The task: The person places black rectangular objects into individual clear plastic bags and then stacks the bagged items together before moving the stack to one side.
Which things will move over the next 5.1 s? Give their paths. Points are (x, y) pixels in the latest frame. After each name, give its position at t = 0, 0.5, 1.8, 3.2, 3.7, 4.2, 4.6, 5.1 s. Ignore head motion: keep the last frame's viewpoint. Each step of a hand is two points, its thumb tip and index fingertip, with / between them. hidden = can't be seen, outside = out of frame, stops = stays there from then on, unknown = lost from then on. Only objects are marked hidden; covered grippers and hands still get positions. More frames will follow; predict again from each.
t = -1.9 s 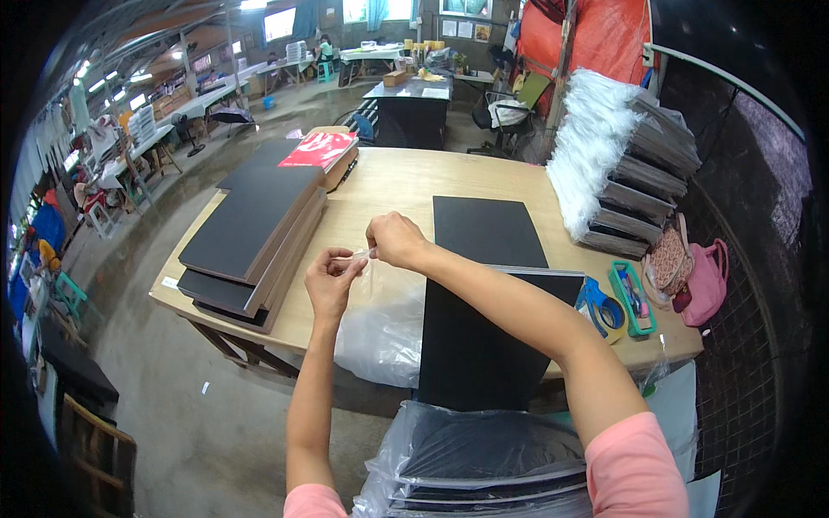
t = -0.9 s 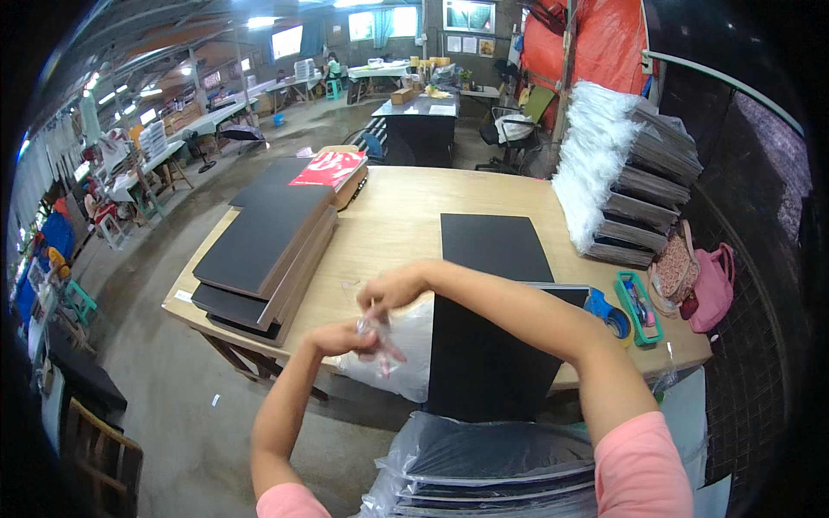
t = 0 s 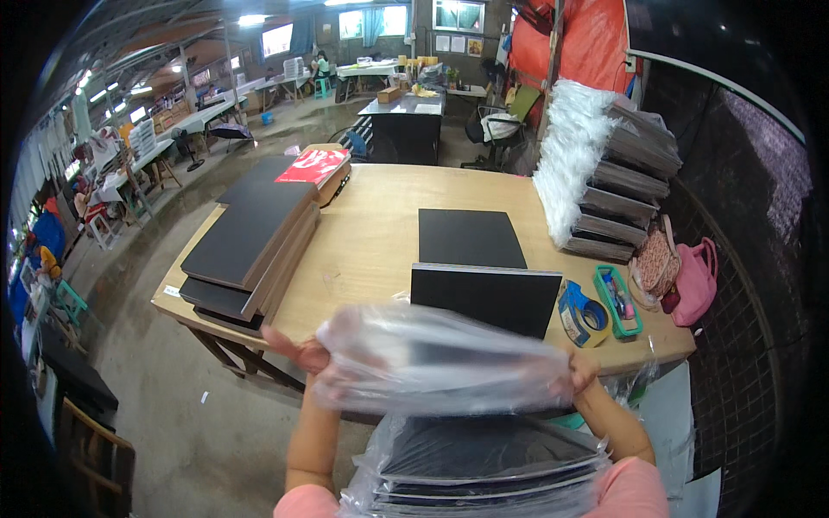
clear plastic bag: (443, 363) (478, 324) (484, 439) stops
clear plastic bag: hidden hidden hidden (371, 369) (357, 347) (353, 341) (360, 343) (351, 335)
black sheet with white back: (479, 317) (471, 347) (490, 440) (482, 438) stops
left hand: (332, 328)/(371, 296) (410, 314)/(416, 282) (402, 405)/(404, 413) (350, 389)/(347, 376) (343, 324)/(342, 314) (323, 324)/(313, 305) (329, 318)/(321, 298) (340, 283)/(319, 258)
right hand: (579, 372)/(562, 377) (563, 311)/(566, 285) (536, 421)/(533, 424) (387, 342)/(374, 338) (369, 308)/(351, 288) (361, 277)/(360, 271) (342, 306)/(339, 297) (354, 270)/(351, 270)

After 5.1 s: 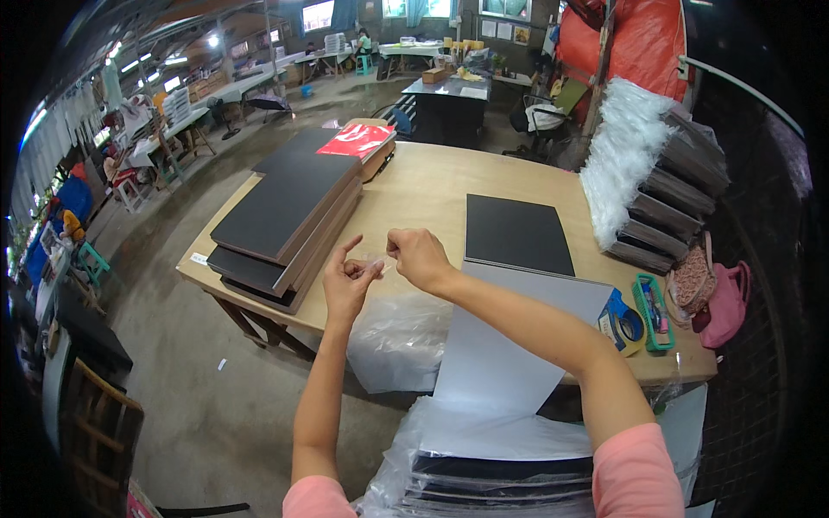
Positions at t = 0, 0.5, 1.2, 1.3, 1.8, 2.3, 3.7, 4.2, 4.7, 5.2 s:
clear plastic bag: (395, 324) (388, 308) (539, 411) (506, 399) (542, 320) (534, 367) (514, 441) stops
clear plastic bag: hidden hidden hidden hidden hidden hidden (404, 308) (407, 314) (408, 315) (394, 323)
black sheet with white back: (512, 343) (512, 343) (512, 343) (512, 343) (512, 343) (527, 384) (516, 443) stops
left hand: (385, 266)/(364, 237) (357, 234)/(370, 244) (450, 388)/(463, 404) (410, 325)/(444, 348) (460, 301)/(462, 277) (460, 331)/(465, 337) (396, 273)/(382, 263) (396, 266)/(383, 248) (393, 248)/(401, 263) (330, 270)/(349, 280)
right hand: (401, 253)/(397, 252) (388, 260)/(392, 265) (589, 356)/(566, 364) (593, 374)/(557, 391) (613, 331)/(614, 315) (620, 354)/(611, 356) (472, 301)/(468, 277) (415, 255)/(412, 248) (410, 255)/(409, 238) (448, 335)/(430, 349)

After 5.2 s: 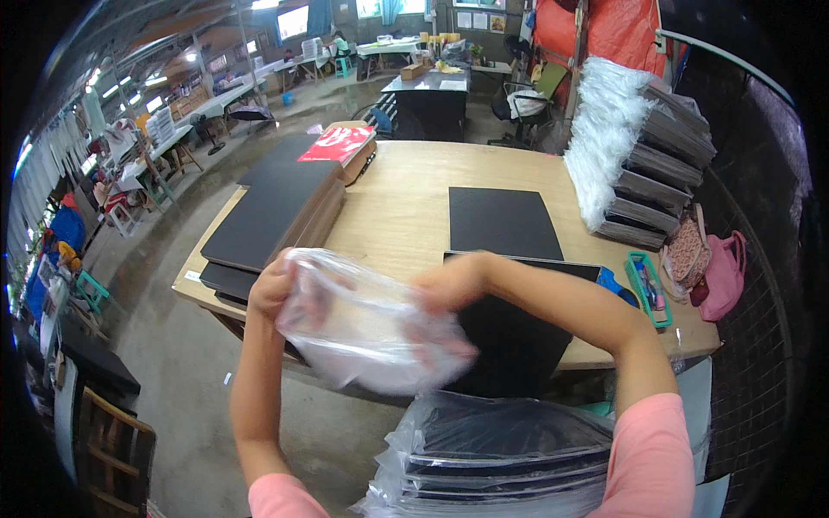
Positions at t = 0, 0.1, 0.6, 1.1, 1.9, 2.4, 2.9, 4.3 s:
clear plastic bag: (373, 324) (404, 337) (504, 412) (527, 311) (528, 351) (514, 432) stops
clear plastic bag: hidden hidden (373, 359) (373, 359) (373, 359) (373, 359) (368, 374) (349, 389)
black sheet with white back: (516, 334) (516, 334) (516, 334) (516, 334) (514, 384) (518, 433) stops
left hand: (308, 277)/(328, 285) (325, 317)/(346, 316) (392, 378)/(428, 410) (447, 300)/(447, 252) (454, 333)/(459, 337) (429, 385)/(425, 394) (353, 343)/(340, 334) (380, 377)/(412, 389)
right hand: (427, 331)/(413, 346) (515, 359)/(484, 364) (624, 428)/(606, 435) (610, 309)/(608, 296) (619, 341)/(608, 343) (556, 406)/(558, 412) (536, 398)/(545, 389) (430, 351)/(412, 334)

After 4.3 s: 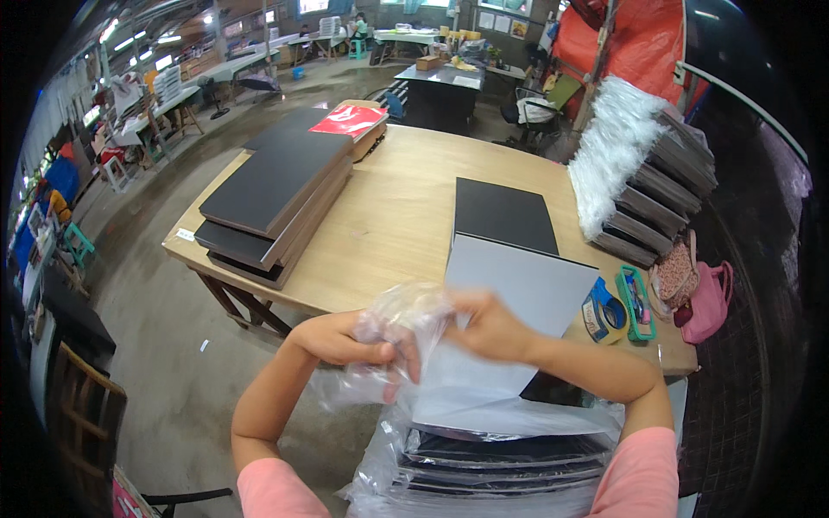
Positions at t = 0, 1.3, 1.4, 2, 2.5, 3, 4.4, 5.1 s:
clear plastic bag: (389, 343) (539, 322) (547, 293) (525, 348) (437, 405) (484, 412) stops
clear plastic bag: hidden hidden hidden hidden hidden hidden (465, 198) (381, 192)
crumpled clear plastic bag: hidden hidden hidden hidden hidden hidden (515, 187) (440, 209)
black sheet with white back: (512, 311) (512, 311) (506, 318) (501, 359) (429, 406) (484, 412) stops
left hand: (389, 347)/(414, 365) (463, 304)/(467, 264) (451, 260)/(464, 224) (427, 301)/(430, 314) (389, 377)/(391, 382) (468, 409)/(485, 400) (394, 130)/(407, 138) (337, 150)/(343, 140)
right hand: (435, 328)/(420, 309) (596, 342)/(592, 341) (601, 305)/(606, 290) (580, 349)/(569, 350) (514, 398)/(511, 399) (636, 331)/(634, 335) (499, 134)/(505, 136) (440, 193)/(439, 183)

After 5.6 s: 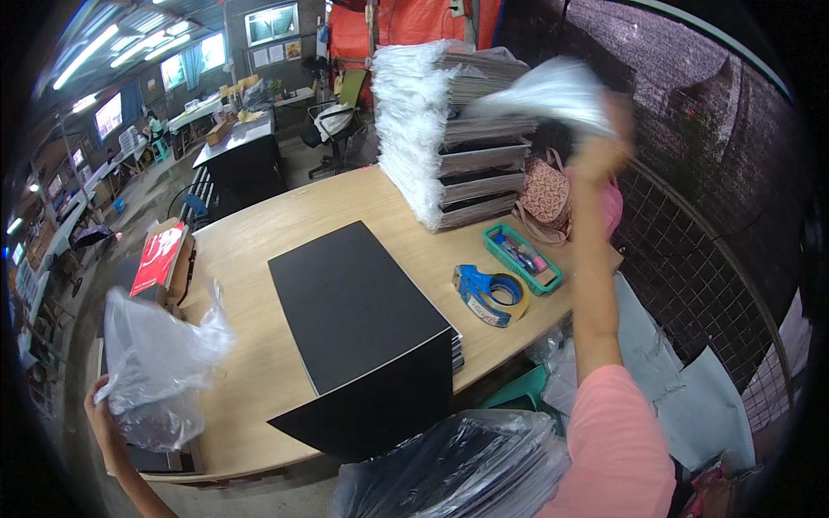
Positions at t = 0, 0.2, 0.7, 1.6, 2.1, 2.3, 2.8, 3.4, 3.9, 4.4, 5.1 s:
clear plastic bag: (158, 363) (214, 364) (240, 376) (293, 450) (427, 408) (488, 423) (416, 451) (400, 454) (392, 460) (399, 494) (393, 487)
crumpled clear plastic bag: (551, 97) (747, 166) (699, 197) (569, 260) stops
left hand: (104, 394)/(106, 378) (148, 376)/(149, 363) (207, 328)/(199, 312) (237, 468)/(205, 395) (330, 404)/(304, 381) (386, 396)/(361, 370) (369, 410)/(343, 382) (352, 401)/(344, 386) (338, 394)/(342, 391) (275, 415)/(315, 444) (319, 457)/(349, 450)
right hand: (596, 120)/(594, 99) (692, 178)/(697, 165) (517, 198)/(508, 168) (325, 308)/(323, 295) (620, 278)/(613, 264) (589, 403)/(571, 357) (409, 381)/(408, 377) (400, 372)/(399, 368) (394, 373)/(386, 365) (477, 476)/(450, 463) (526, 462)/(514, 464)

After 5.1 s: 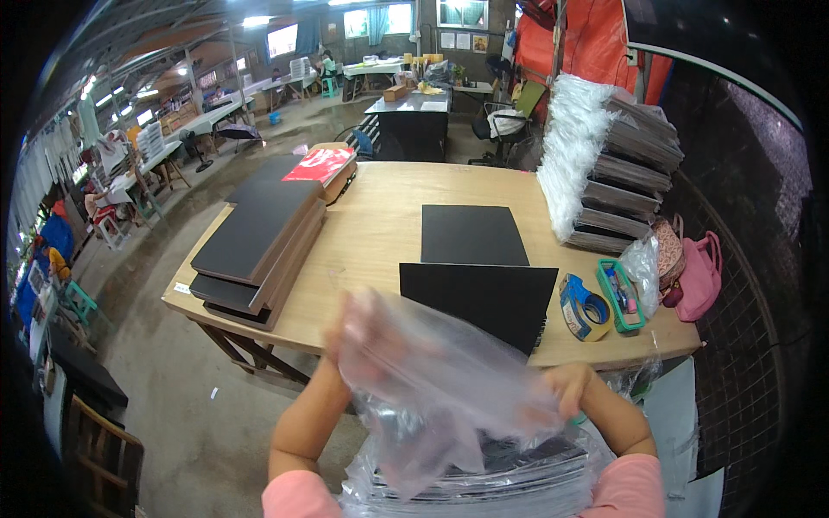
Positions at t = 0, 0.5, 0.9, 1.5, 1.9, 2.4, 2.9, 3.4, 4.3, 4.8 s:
clear plastic bag: (440, 382) (522, 389) (517, 362) (490, 313) (484, 324) (481, 379) (474, 439) (485, 430) stops
clear plastic bag: hidden hidden hidden (523, 363) (523, 363) (523, 363) (532, 354) (540, 344) (508, 319) (509, 321)
black sheet with white back: (477, 308) (477, 308) (477, 308) (475, 338) (464, 353) (481, 376) (476, 442) (486, 433) stops
left hand: (400, 334)/(424, 343) (395, 369)/(425, 364) (420, 364)/(423, 366) (394, 317)/(408, 282) (400, 330)/(402, 321) (395, 366)/(399, 367) (392, 396)/(381, 400) (527, 330)/(520, 307) (481, 279)/(483, 267) (518, 285)/(492, 268)
right hand: (545, 419)/(534, 422) (597, 380)/(567, 382) (607, 396)/(589, 400) (565, 308)/(564, 280) (570, 319)/(567, 312) (555, 372)/(544, 359) (536, 406)/(542, 401) (522, 308)/(518, 289) (555, 257)/(561, 253) (538, 247)/(540, 248)

